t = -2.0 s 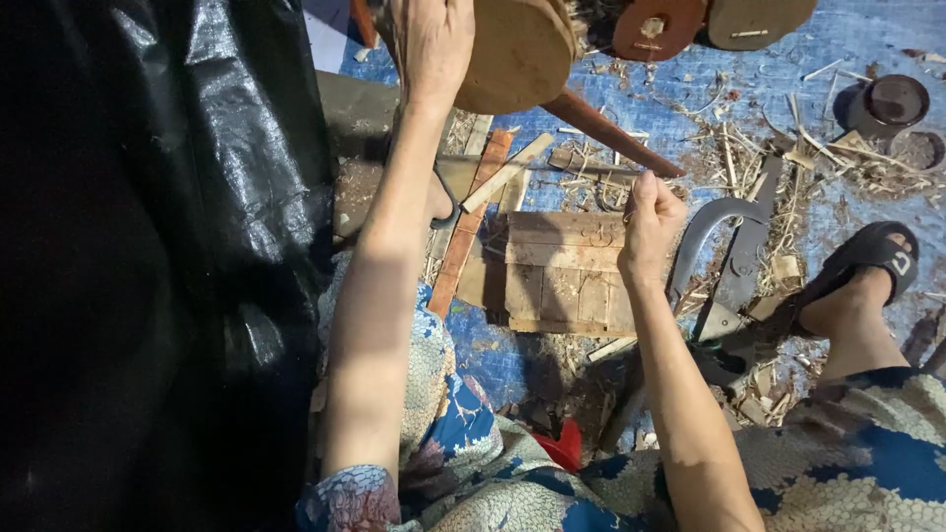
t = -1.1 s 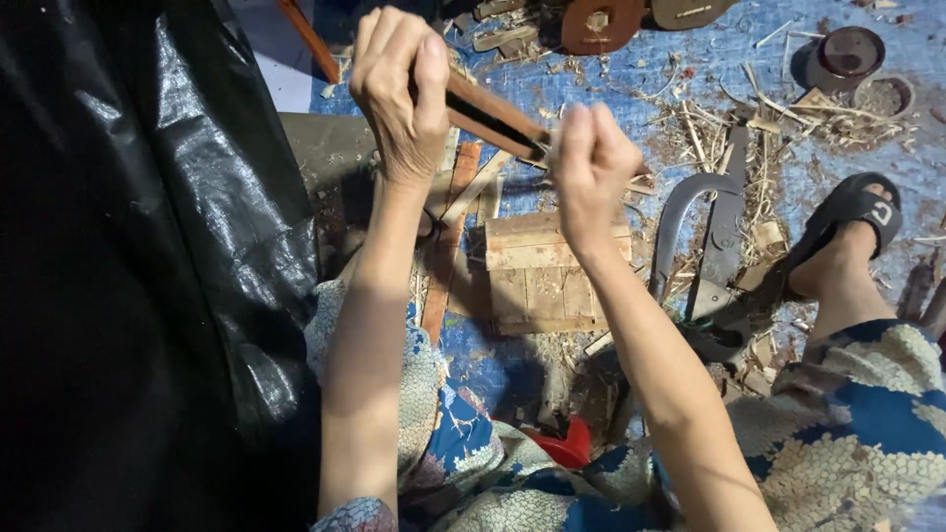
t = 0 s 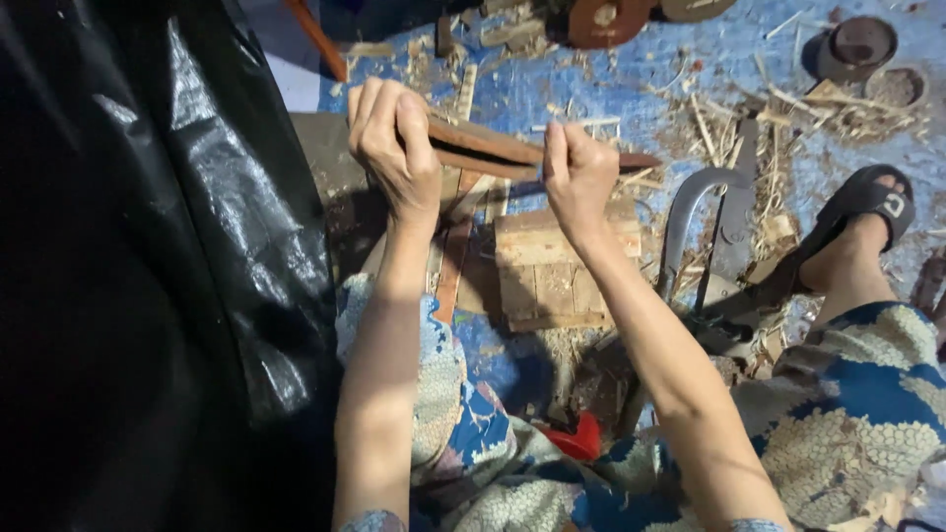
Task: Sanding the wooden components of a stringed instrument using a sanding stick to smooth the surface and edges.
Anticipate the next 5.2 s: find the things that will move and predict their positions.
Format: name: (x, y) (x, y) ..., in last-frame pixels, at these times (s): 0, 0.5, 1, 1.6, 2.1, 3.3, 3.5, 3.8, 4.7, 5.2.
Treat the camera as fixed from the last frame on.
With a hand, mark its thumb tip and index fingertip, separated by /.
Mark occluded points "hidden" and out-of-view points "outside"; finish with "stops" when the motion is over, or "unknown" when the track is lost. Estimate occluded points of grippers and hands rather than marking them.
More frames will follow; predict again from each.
round wooden lute with reddish fretted neck: (491, 152) (496, 158) (495, 161) (505, 171) (494, 198) (533, 191) (535, 188) (525, 198) (510, 201) (513, 194)
small folded piece of sandpaper: (542, 171) hidden hidden (569, 195) (501, 206) (561, 199) hidden hidden hidden (598, 197)
left hand: (412, 109)/(425, 124) (420, 114)/(432, 130) (422, 113)/(435, 135) (440, 117)/(458, 142) (471, 167)/(487, 175) (496, 172)/(531, 172) (496, 168)/(526, 166) (491, 177)/(523, 176) (483, 187)/(515, 184) (450, 165)/(492, 166)
right hand: (553, 126)/(549, 166) (566, 130)/(559, 171) (549, 128)/(544, 173) (577, 142)/(571, 183) (519, 153)/(534, 198) (575, 158)/(589, 210) (563, 152)/(585, 203) (562, 165)/(576, 219) (519, 183)/(558, 211) (600, 181)/(601, 180)

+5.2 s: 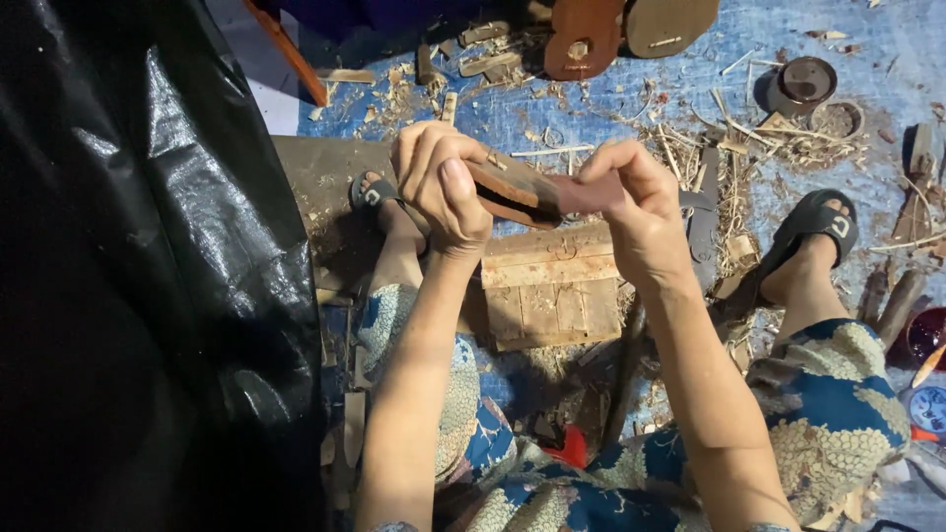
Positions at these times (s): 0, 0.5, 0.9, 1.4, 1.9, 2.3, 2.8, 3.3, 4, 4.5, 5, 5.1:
round wooden lute with reddish fretted neck: (510, 189) (509, 190) (507, 186) (499, 179) (495, 177) (494, 172) (478, 161) (484, 160) (504, 173) (503, 177) stops
small folded piece of sandpaper: (585, 194) (560, 193) (568, 207) (551, 196) (530, 188) (534, 183) (563, 208) (585, 228) (583, 226) (577, 224) (568, 215) (566, 213)
left hand: (452, 162)/(488, 165) (448, 154)/(484, 162) (435, 147)/(465, 154) (423, 146)/(454, 156) (434, 139)/(456, 150) (426, 135)/(451, 148) (358, 126)/(413, 167) (373, 126)/(424, 167) (417, 171)/(469, 158) (420, 175)/(472, 165) (415, 178)/(463, 181) (419, 170)/(468, 178)
right hand: (587, 178)/(588, 178) (566, 166)/(569, 202) (582, 172)/(575, 198) (569, 172)/(559, 203) (553, 159)/(556, 192) (551, 157)/(551, 190) (603, 196)/(598, 220) (604, 203)/(596, 218) (603, 200)/(596, 219) (598, 196)/(588, 212) (554, 188)/(554, 216) (586, 191)/(576, 219)

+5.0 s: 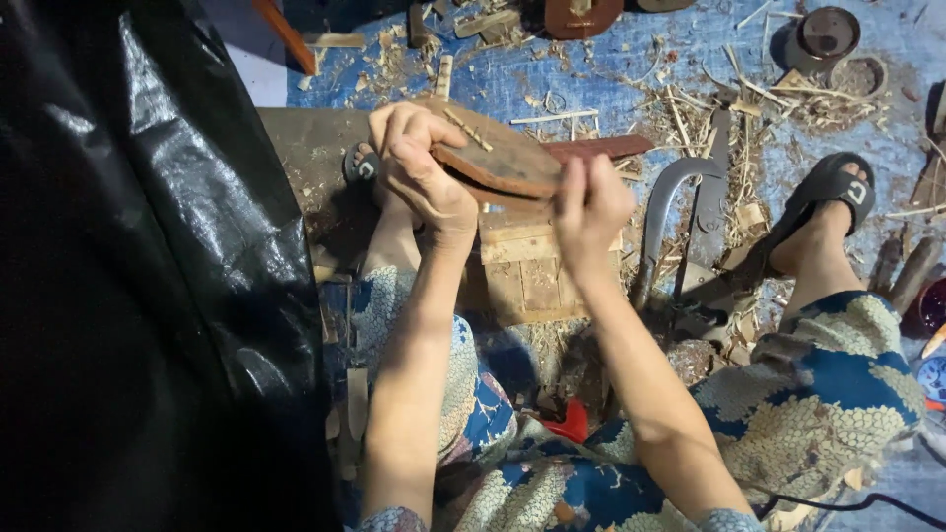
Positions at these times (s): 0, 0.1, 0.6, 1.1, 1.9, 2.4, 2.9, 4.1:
round wooden lute with reddish fretted neck: (503, 158) (508, 153) (507, 158) (510, 157) (503, 160) (510, 164) (509, 168) (487, 181)
small folded piece of sandpaper: (576, 184) (575, 182) (575, 178) (572, 173) (567, 164) (593, 171) (568, 182) (552, 185)
left hand: (409, 148)/(463, 149) (413, 138)/(468, 146) (396, 117)/(448, 142) (398, 118)/(451, 146) (390, 113)/(442, 140) (406, 116)/(452, 145) (413, 116)/(454, 146) (408, 131)/(457, 151)
right hand: (563, 155)/(561, 185) (597, 157)/(585, 188) (607, 142)/(587, 173) (584, 126)/(571, 165) (580, 143)/(571, 145) (584, 167)/(622, 137) (555, 174)/(568, 142) (560, 135)/(569, 162)

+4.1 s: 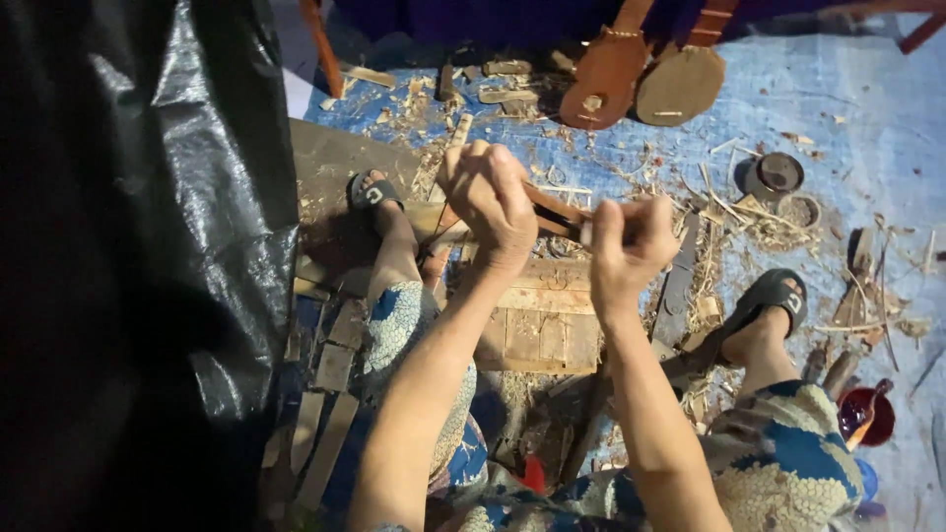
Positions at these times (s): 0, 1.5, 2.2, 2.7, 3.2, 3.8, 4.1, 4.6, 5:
round wooden lute with reddish fretted neck: (550, 211) (500, 212) (528, 269) (529, 264) (544, 271) stops
small folded piece of sandpaper: (587, 232) hidden (578, 293) (574, 291) (580, 282) (589, 269) (593, 262) (584, 275) (577, 286)
left hand: (498, 152)/(524, 181) (445, 193)/(427, 161) (481, 270)/(467, 253) (490, 266)/(469, 262) (506, 271)/(482, 267) (505, 285)/(487, 292) stops
right hand: (605, 191)/(606, 216) (617, 227)/(621, 239) (592, 275)/(592, 279) (586, 279)/(583, 287) (605, 260)/(603, 270) (599, 252)/(598, 266) (595, 239)/(602, 252) (598, 252)/(603, 268) (598, 254)/(603, 269)

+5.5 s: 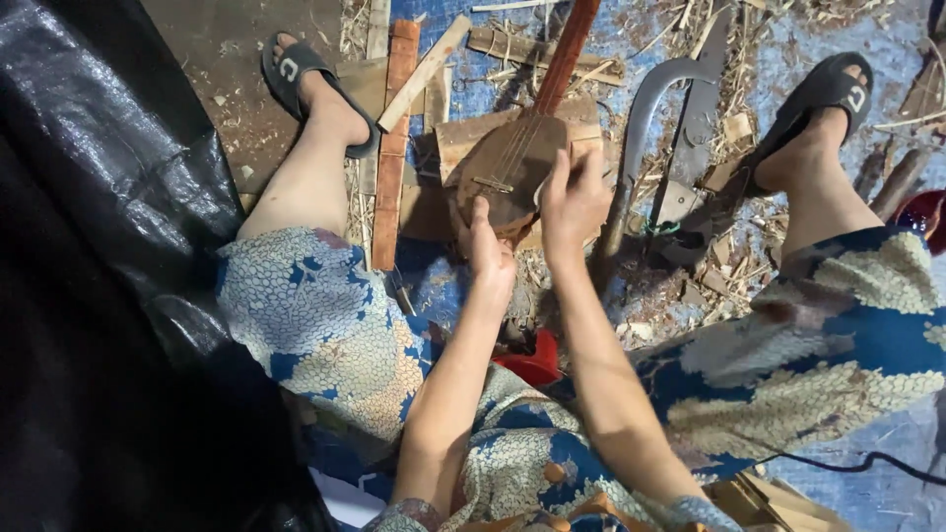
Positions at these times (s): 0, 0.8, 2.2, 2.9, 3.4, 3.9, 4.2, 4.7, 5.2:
round wooden lute with reddish fretted neck: (514, 167) (508, 164) (481, 129) (522, 135) (521, 110) (521, 119) (519, 125) (524, 132) (527, 121)
small folded piece of sandpaper: (542, 192) (539, 172) (581, 128) (570, 49) (549, 77) (543, 79) hidden hidden hidden
left hand: (473, 190)/(457, 208) (474, 200)/(469, 194) (475, 188)/(411, 137) (506, 199)/(480, 139) (505, 168)/(486, 111) (503, 165)/(488, 109) (497, 165)/(490, 108) (507, 171)/(492, 119) (504, 175)/(492, 125)
right hand: (562, 141)/(573, 162) (557, 136)/(565, 147) (590, 93)/(591, 98) (561, 34)/(559, 59) outside/(567, 23) outside/(557, 15) outside/(572, 30) (549, 14)/(562, 40) (556, 24)/(566, 44)

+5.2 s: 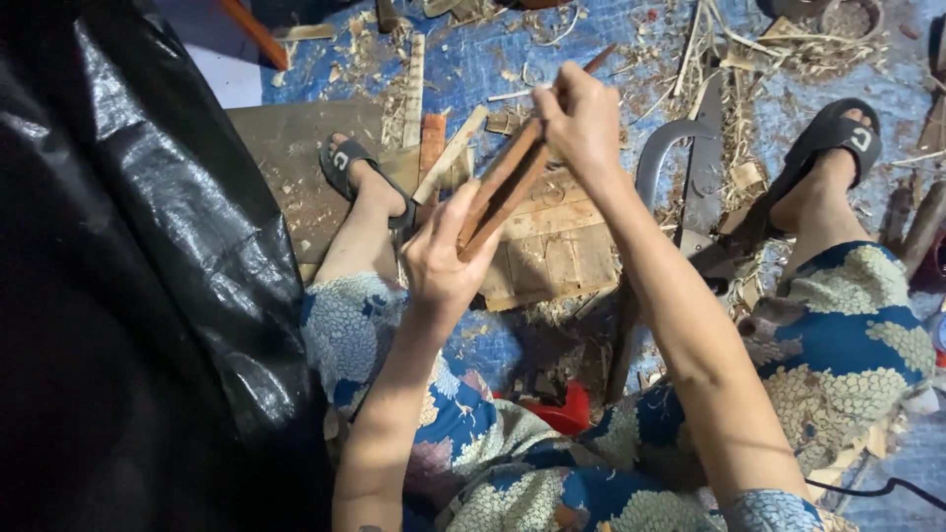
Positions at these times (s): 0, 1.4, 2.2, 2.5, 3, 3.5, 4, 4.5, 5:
round wooden lute with reddish fretted neck: (507, 177) (501, 184) (492, 229) (517, 194) (515, 176) (497, 195) (441, 199) (468, 208) (472, 203)
small folded piece of sandpaper: hidden hidden hidden hidden hidden hidden (561, 127) (534, 262) (545, 264)
left hand: (497, 223)/(473, 184) (491, 223)/(472, 174) (496, 223)/(482, 182) (503, 225)/(490, 189) (502, 216)/(481, 174) (485, 228)/(464, 189) (432, 246)/(388, 201) (464, 241)/(435, 210) (473, 221)/(435, 183)
right hand: (539, 94)/(549, 109) (535, 88)/(550, 108) (494, 114)/(517, 139) (537, 92)/(553, 111) (547, 91)/(563, 111) (516, 92)/(537, 112) (552, 100)/(561, 126) (527, 251)/(541, 250) (605, 235)/(625, 223)

